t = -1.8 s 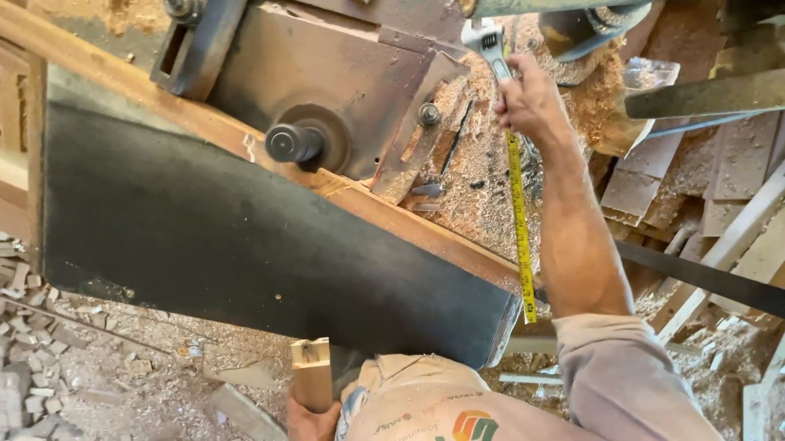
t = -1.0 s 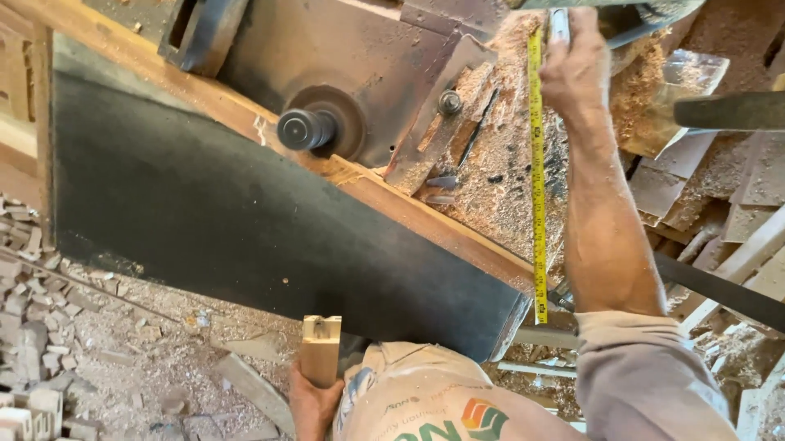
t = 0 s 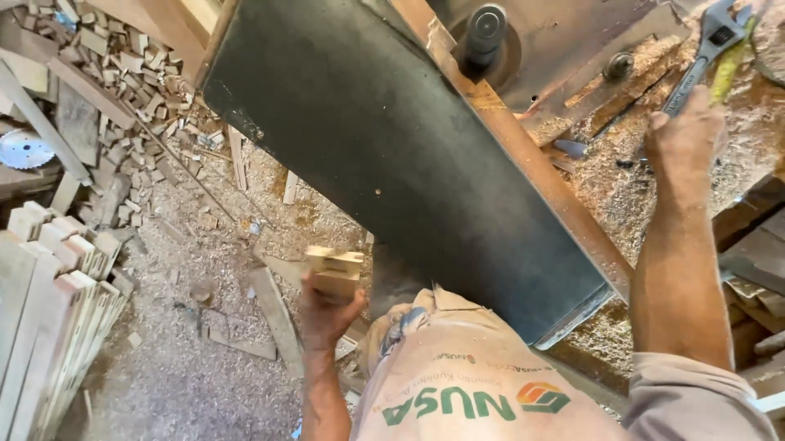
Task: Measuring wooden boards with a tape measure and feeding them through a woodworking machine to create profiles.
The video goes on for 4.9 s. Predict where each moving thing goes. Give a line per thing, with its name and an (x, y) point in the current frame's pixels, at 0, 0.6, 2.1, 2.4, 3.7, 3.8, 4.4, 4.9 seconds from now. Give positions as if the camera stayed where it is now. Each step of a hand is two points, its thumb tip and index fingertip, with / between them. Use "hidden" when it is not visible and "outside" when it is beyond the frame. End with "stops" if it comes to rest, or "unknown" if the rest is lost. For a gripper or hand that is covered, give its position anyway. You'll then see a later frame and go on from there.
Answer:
silver adjustable wrench: (697, 69) (671, 90) stops
tan grooved board with notched tenon: (334, 272) (292, 254) (544, 238) (531, 220) (463, 123) (464, 143) (418, 93) (384, 45)
left hand: (358, 292)/(318, 260) (274, 245)/(265, 227) (508, 196)/(503, 223) (495, 175)/(488, 201) (438, 110)/(440, 104) (429, 110)/(431, 99) (427, 107)/(426, 133) (393, 54)/(389, 84)
right hand: (666, 119)/(684, 103) (436, 325)/(454, 276) (567, 302)/(569, 289) (556, 288)/(556, 274) (513, 210)/(513, 201) (502, 211)/(504, 200) (449, 162)/(443, 142) (414, 115)/(408, 98)

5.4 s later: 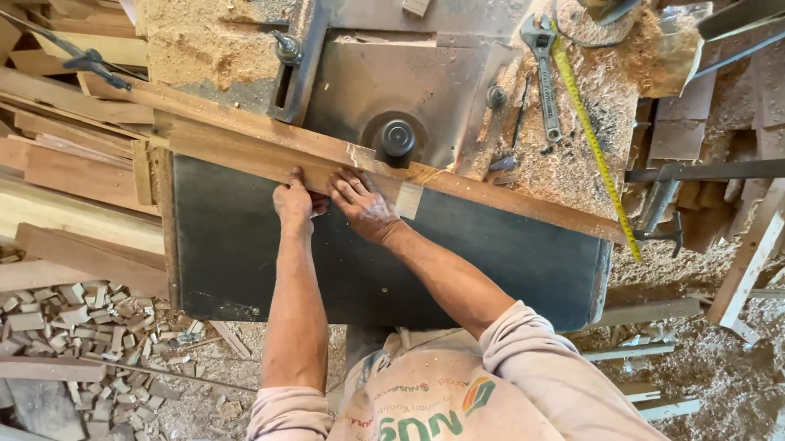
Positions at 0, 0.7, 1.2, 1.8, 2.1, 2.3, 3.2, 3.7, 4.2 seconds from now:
tan grooved board with notched tenon: (285, 162) (208, 144) (218, 232) (256, 314) (378, 362) (439, 354) (547, 269) (542, 238) (496, 223)
left hand: (294, 166)/(306, 186) (219, 149)/(234, 166) (251, 223)/(195, 235) (288, 338)/(254, 308) (366, 395)/(371, 337) (442, 373)/(461, 328) (515, 273)/(505, 286) (508, 224)/(500, 242) (466, 217)/(462, 227)
right hand: (341, 197)/(327, 188) (262, 177)/(249, 167) (277, 294)/(257, 273) (354, 407)/(328, 375) (431, 380)/(411, 368) (503, 340)/(496, 329) (579, 289)/(588, 273) (579, 267)/(580, 255) (548, 259)/(550, 248)

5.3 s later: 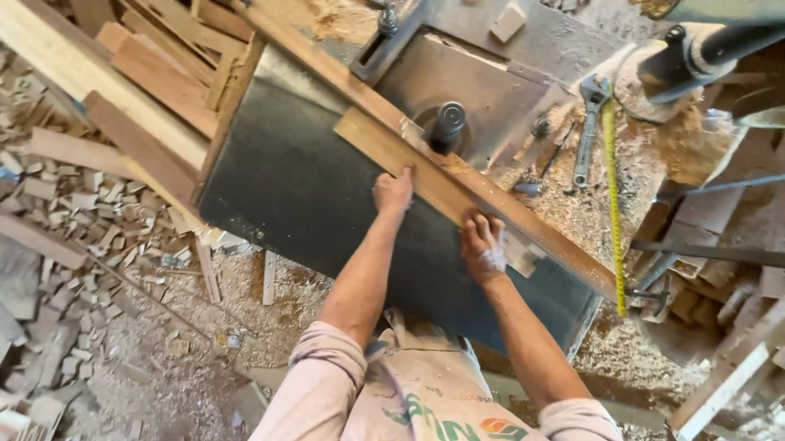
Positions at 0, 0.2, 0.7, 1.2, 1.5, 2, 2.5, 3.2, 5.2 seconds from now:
tan grooved board with notched tenon: (435, 187) (416, 171) (372, 142) (319, 105) (291, 93) (215, 55) (128, 119) (129, 149) (144, 154)
yellowish board with tenoned ends: (166, 196) (166, 196) (166, 196) (166, 196) (166, 196) (166, 196) (166, 196) (166, 196) (68, 197)
left hand: (408, 169)/(401, 185) (402, 162)/(400, 182) (321, 198)/(318, 213) (236, 237)/(237, 251) (217, 265)/(220, 279) (226, 336)/(234, 342) (172, 299)/(179, 307) (96, 163)/(134, 168) (76, 213)/(102, 216)
right hand: (461, 226)/(466, 223) (439, 209)/(444, 201) (392, 173)/(396, 162) (345, 137)/(345, 129) (316, 121)/(317, 111) (254, 103)/(251, 79) (148, 152)/(158, 110) (170, 198)/(183, 160) unknown

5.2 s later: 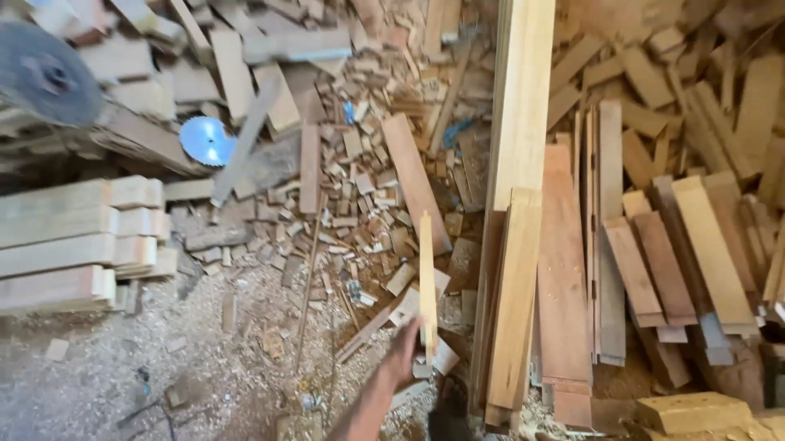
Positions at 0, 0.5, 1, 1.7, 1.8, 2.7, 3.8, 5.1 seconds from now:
yellowish board with tenoned ends: (427, 284) outside outside outside outside outside outside outside
left hand: (424, 318)/(433, 336) outside outside outside outside outside unknown

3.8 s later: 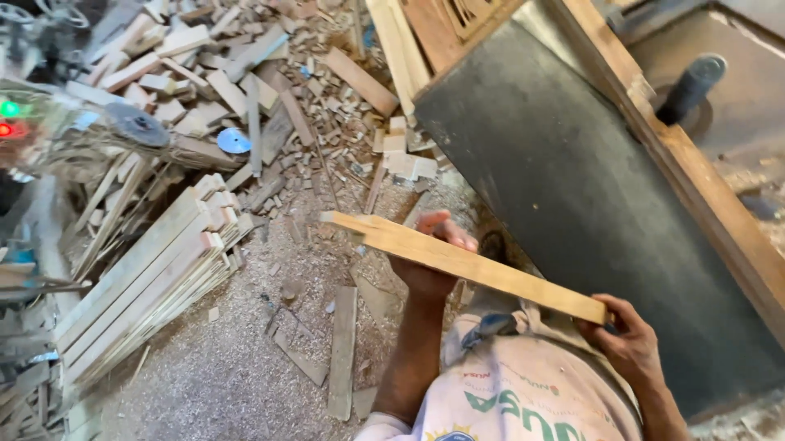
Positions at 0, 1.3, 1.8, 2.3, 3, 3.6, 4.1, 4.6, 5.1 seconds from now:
yellowish board with tenoned ends: (469, 266) (567, 309) (564, 314) (580, 312) (598, 323) (606, 325) (697, 353) (716, 321) (707, 283)
left hand: (395, 236)/(444, 217) (515, 252)/(506, 263) (506, 256)/(494, 260) (494, 245)/(492, 248) (461, 233)/(478, 243) (460, 232)/(485, 237) (613, 250)/(594, 243) (692, 268)/(666, 294) (685, 236)/(662, 259)
right hand: (585, 323)/(592, 302) (705, 388)/(704, 393) (701, 389)/(725, 402) (710, 401)/(751, 412) (727, 406)/(772, 411) (713, 409)/(767, 417) outside outside (705, 384)/(737, 384)

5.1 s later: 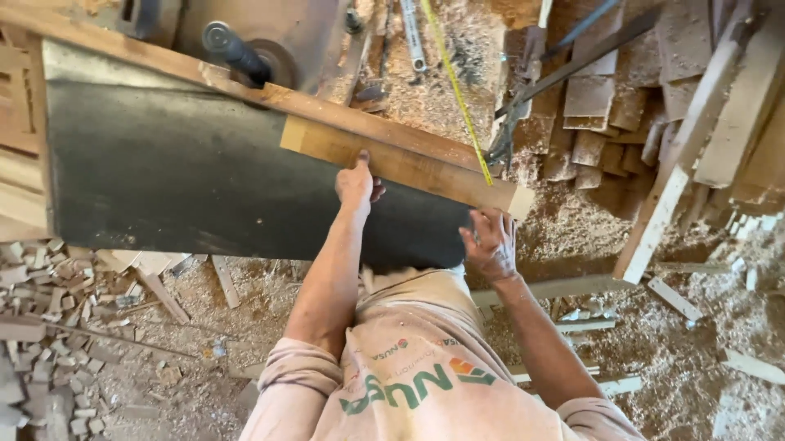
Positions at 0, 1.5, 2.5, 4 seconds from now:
yellowish board with tenoned ends: (405, 168) (335, 145) (285, 128) (168, 94)
left hand: (363, 151)/(371, 176) (296, 124)/(315, 158) (241, 110)/(255, 138) (174, 88)/(203, 119)
right hand: (463, 226)/(473, 211) (402, 176)/(403, 165) (338, 162)/(335, 152) (216, 122)/(204, 110)

